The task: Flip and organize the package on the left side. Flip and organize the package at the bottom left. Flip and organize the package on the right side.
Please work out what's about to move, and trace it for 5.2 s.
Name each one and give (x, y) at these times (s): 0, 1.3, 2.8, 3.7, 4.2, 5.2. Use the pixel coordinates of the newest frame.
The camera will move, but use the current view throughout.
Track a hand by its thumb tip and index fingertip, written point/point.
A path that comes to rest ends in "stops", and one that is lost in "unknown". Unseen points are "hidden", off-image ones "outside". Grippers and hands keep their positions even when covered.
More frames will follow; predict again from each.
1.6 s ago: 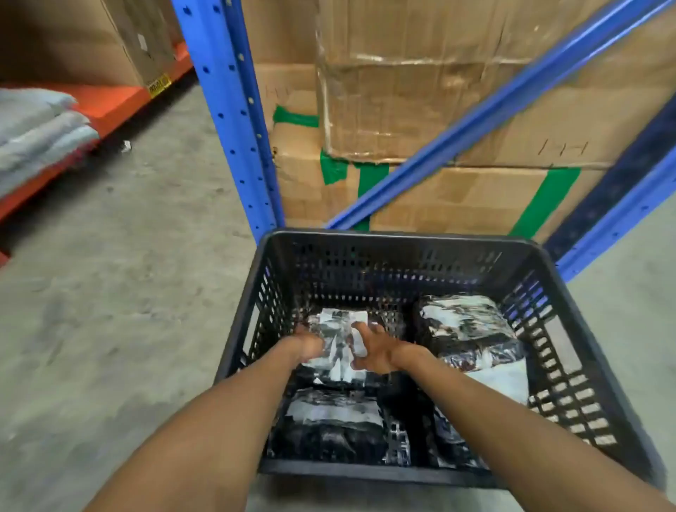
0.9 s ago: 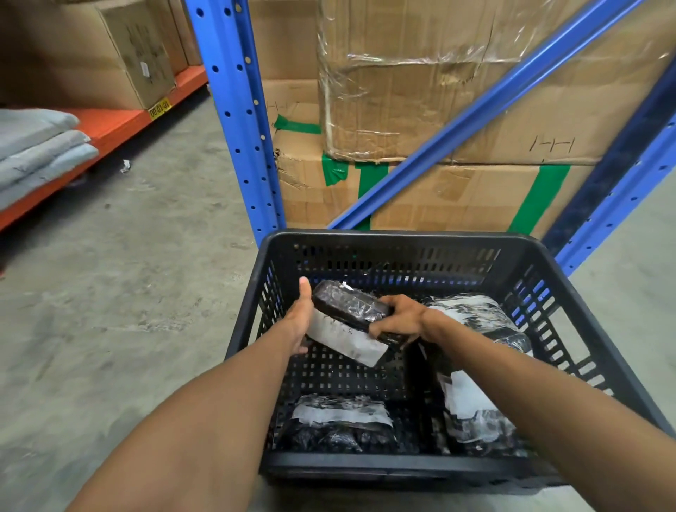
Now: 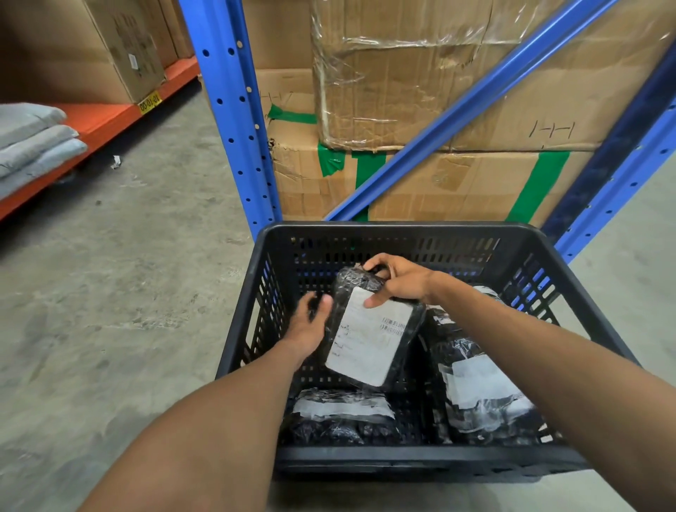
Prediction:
black wrapped package with white label: (371, 329) (350, 385) stops
black wrapped package with barcode label: (343, 418) (344, 416) (351, 346) (351, 369) stops
black wrapped package with wide label: (482, 385) (482, 385) (482, 385) (482, 385) (502, 377) (372, 299)
left hand: (329, 293)/(314, 294) (316, 391)/(297, 389) (317, 290)/(330, 317) (438, 360)/(424, 349) (447, 357)/(439, 334) (351, 274)/(363, 251)
right hand: (364, 307)/(363, 276) (355, 402)/(366, 393) (375, 331)/(365, 306) (455, 318)/(444, 311) (500, 369)/(493, 331) (397, 276)/(400, 238)

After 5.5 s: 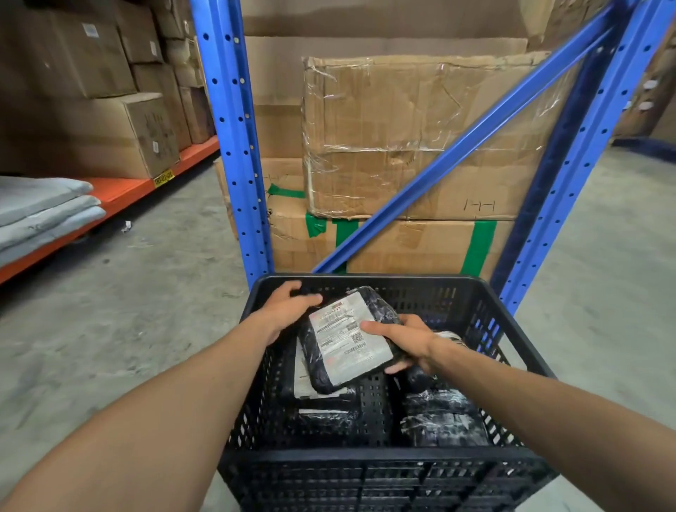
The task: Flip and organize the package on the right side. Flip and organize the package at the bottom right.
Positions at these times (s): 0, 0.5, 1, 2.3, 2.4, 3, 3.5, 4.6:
black wrapped package with wide label: (350, 338) (320, 351) (317, 376) stops
bulky black package with worn label: (435, 364) (435, 364) (428, 353) (328, 325) (328, 329) stops
small black package with white label: (438, 401) (438, 401) (438, 401) (438, 401) (438, 401) (438, 401) (445, 359) (438, 355)
left hand: (321, 298)/(308, 290) (292, 358)/(286, 342) (385, 326)/(382, 321) (309, 309)/(295, 317) (306, 317)/(295, 319) (409, 318)/(418, 310) (412, 358)/(415, 371) (404, 355)/(382, 334)
right hand: (358, 326)/(371, 331) (326, 354)/(343, 360) (424, 388)/(426, 338) (339, 315)/(352, 323) (335, 324)/(349, 324) (436, 370)/(444, 348) (437, 419)/(434, 361) (443, 356)/(442, 353)

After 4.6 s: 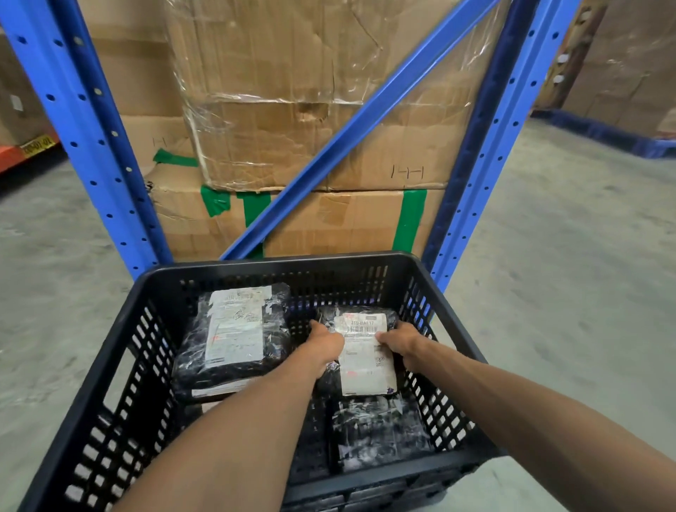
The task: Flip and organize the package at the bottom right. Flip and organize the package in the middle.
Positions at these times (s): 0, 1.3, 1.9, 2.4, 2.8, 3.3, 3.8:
small black package with white label: (361, 352) (364, 411) (364, 411) (364, 411) (364, 411) (364, 411) hidden
black package with large white label: (380, 430) (379, 425) (368, 347) (374, 322) (374, 354) (354, 346) (344, 356)
left hand: (334, 345)/(311, 323) (361, 421)/(345, 415) (352, 325)/(354, 341) (333, 317)/(346, 278) (332, 327)/(345, 281) (334, 350)/(321, 340) (326, 344)/(298, 334)
right hand: (376, 340)/(376, 336) (400, 423)/(401, 387) (401, 379)/(385, 331) (411, 302)/(428, 271) (399, 321)/(394, 331) (375, 327)/(375, 333) (361, 339)/(373, 328)

